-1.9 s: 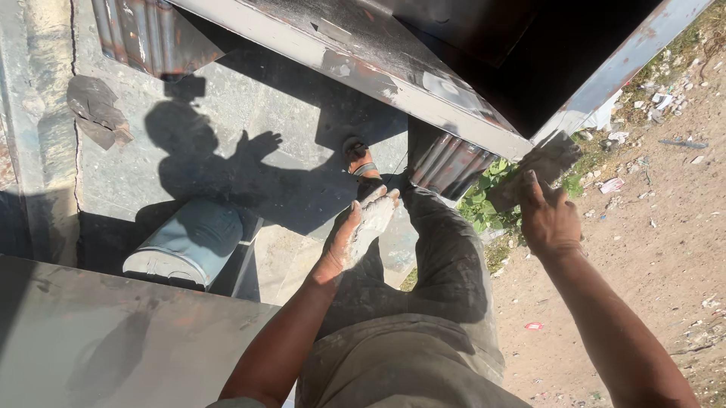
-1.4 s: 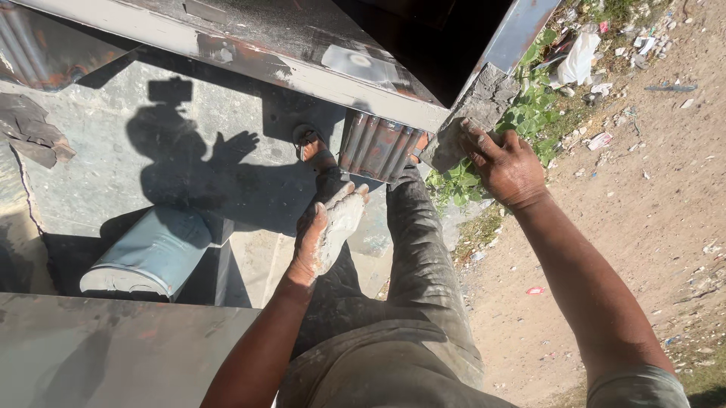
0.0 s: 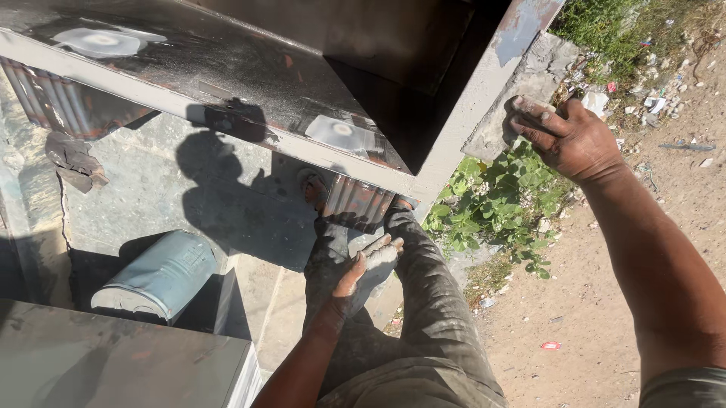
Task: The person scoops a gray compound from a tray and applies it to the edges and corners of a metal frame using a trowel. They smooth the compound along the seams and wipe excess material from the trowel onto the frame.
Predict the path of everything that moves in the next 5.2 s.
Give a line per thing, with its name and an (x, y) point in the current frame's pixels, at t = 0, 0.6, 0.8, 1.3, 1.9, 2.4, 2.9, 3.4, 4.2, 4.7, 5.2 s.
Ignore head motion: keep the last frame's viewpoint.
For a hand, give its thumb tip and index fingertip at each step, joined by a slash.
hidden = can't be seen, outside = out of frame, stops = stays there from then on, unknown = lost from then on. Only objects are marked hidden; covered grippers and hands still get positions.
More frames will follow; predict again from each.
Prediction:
wide putty trowel: (522, 96) (496, 99) (456, 178) (281, 170) (383, 233) (422, 206) (420, 193) (402, 223) (426, 248) (407, 318) (420, 306)
left hand: (361, 253)/(388, 238) (321, 256)/(357, 245) (286, 252)/(325, 241) (239, 254)/(279, 246) (245, 245)/(289, 234) (255, 241)/(292, 236) (256, 236)/(293, 231) (261, 242)/(297, 237) (262, 276)/(309, 245) (386, 300)/(418, 255) (391, 363)/(422, 271)
right hand: (534, 142)/(509, 128) (468, 144)/(475, 102) (434, 212)/(439, 181) (285, 217)/(277, 179) (377, 277)/(383, 237) (394, 243)/(407, 214) (390, 227)/(405, 196) (381, 253)/(393, 222) (420, 294)/(416, 263) (412, 339)/(405, 330) unknown

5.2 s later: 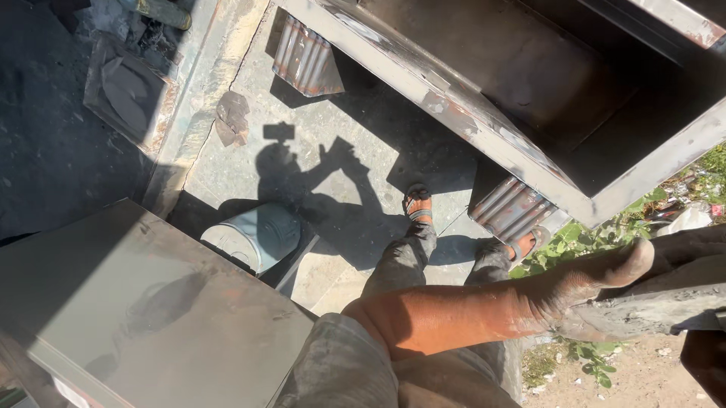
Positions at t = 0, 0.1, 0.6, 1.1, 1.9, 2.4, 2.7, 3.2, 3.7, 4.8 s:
wide putty trowel: (602, 301) (635, 286) (467, 244) (428, 178) (450, 155) (417, 116) (438, 115) (562, 210) (483, 157) (558, 394)
left hand: (608, 323)/(644, 256) (589, 278)/(630, 250) (442, 98)/(539, 100) (328, 50)/(397, 54) (302, 88)/(348, 112) (294, 117)/(336, 142) (307, 133)/(351, 151) (359, 132)/(401, 153) (260, 126)/(305, 140) (596, 324)/(616, 305)

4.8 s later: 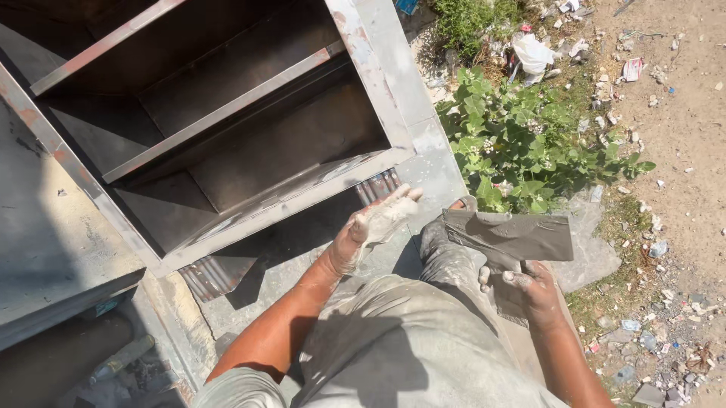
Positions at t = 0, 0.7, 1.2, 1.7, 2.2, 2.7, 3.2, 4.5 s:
wide putty trowel: (507, 241) (589, 158) (429, 171) (273, 269) (137, 261) (143, 271) (125, 257) outside
left hand: (354, 225)/(402, 190) (624, 57)/(642, 50) (373, 152)/(392, 123) (207, 366)/(197, 338) (146, 369)/(117, 356) (102, 306)/(109, 287) outside/(63, 204) outside
right hand: (508, 277)/(502, 266) (612, 187)/(588, 158) (465, 182)/(434, 166) (301, 277)/(283, 269) (159, 281)/(138, 248) (161, 309)/(151, 285) (122, 295)/(133, 257) outside

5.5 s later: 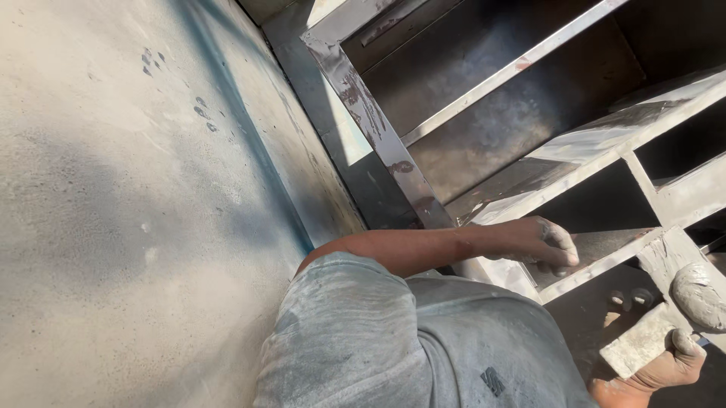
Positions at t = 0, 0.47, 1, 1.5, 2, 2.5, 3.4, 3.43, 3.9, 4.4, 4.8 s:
wide putty trowel: (686, 300) (603, 182) outside outside outside outside outside outside outside outside outside
left hand: (575, 262)/(567, 263) (599, 225)/(594, 212) outside outside outside outside outside outside outside outside outside
right hand: (687, 334)/(688, 293) (600, 257)/(571, 220) (449, 237)/(453, 233) (409, 226)/(418, 232) (414, 204)/(426, 216) (423, 190)/(433, 210) outside outside outside outside outside

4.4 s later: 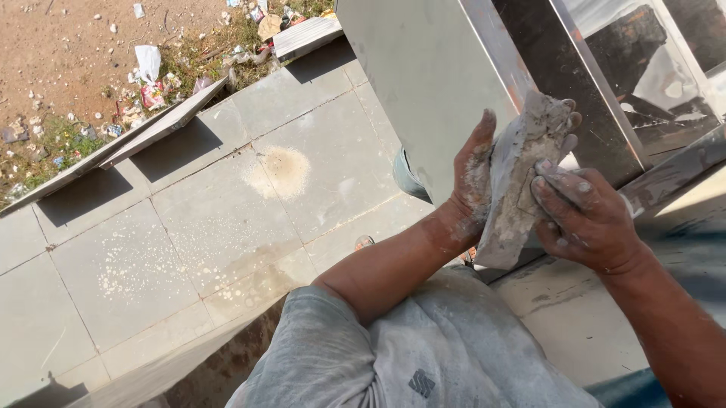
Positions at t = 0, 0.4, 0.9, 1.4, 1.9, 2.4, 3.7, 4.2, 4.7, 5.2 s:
wide putty trowel: (522, 176) (501, 183) (651, 298) (600, 257) (590, 257) (619, 238) (690, 172) (520, 291) (572, 227) (514, 231)
left hand: (483, 116)/(551, 117) (399, 80)/(472, 46) (429, 107)/(487, 103) (459, 115)/(512, 121) (511, 95)/(545, 120) (527, 57)/(575, 79) (540, 57)/(572, 93) (556, 84)/(585, 128) (550, 50)/(565, 106) outside/(514, 43)
right hand: (545, 216)/(533, 188) (482, 229)/(495, 189) (632, 340)/(624, 294) (606, 302)/(604, 261) (594, 303)/(590, 269) (623, 279)/(618, 244) (693, 197)/(697, 193) (533, 312)/(541, 301) (533, 233)/(570, 231) (485, 232)/(521, 229)

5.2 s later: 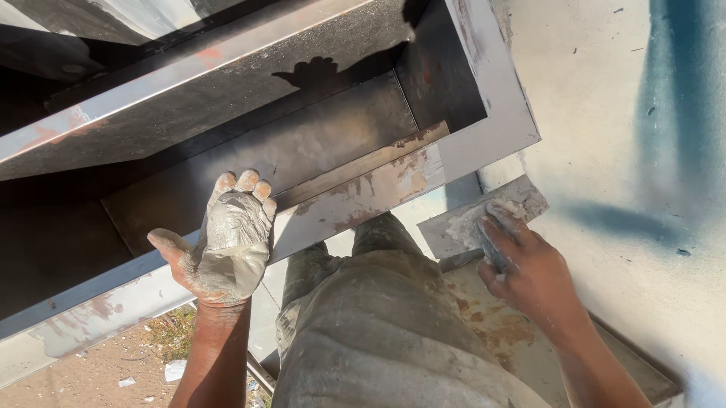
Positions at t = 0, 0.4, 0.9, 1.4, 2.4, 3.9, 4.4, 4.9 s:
wide putty trowel: (482, 219) (455, 223) (399, 225) (356, 222) (297, 192) (469, 106) (484, 153) (544, 142)
left hand: (145, 234)/(227, 182) (158, 225)/(248, 173) (107, 246)/(209, 193) (119, 234)/(216, 186) outside (241, 227)/(227, 147) (355, 228)/(394, 161) (299, 38)/outside
right hand: (480, 256)/(482, 211) (446, 260)/(447, 212) (398, 271)/(396, 228) (361, 280)/(358, 240) (357, 187)/(318, 211) (465, 181)/(462, 145) (520, 187)/(474, 165) (603, 165)/(575, 126)

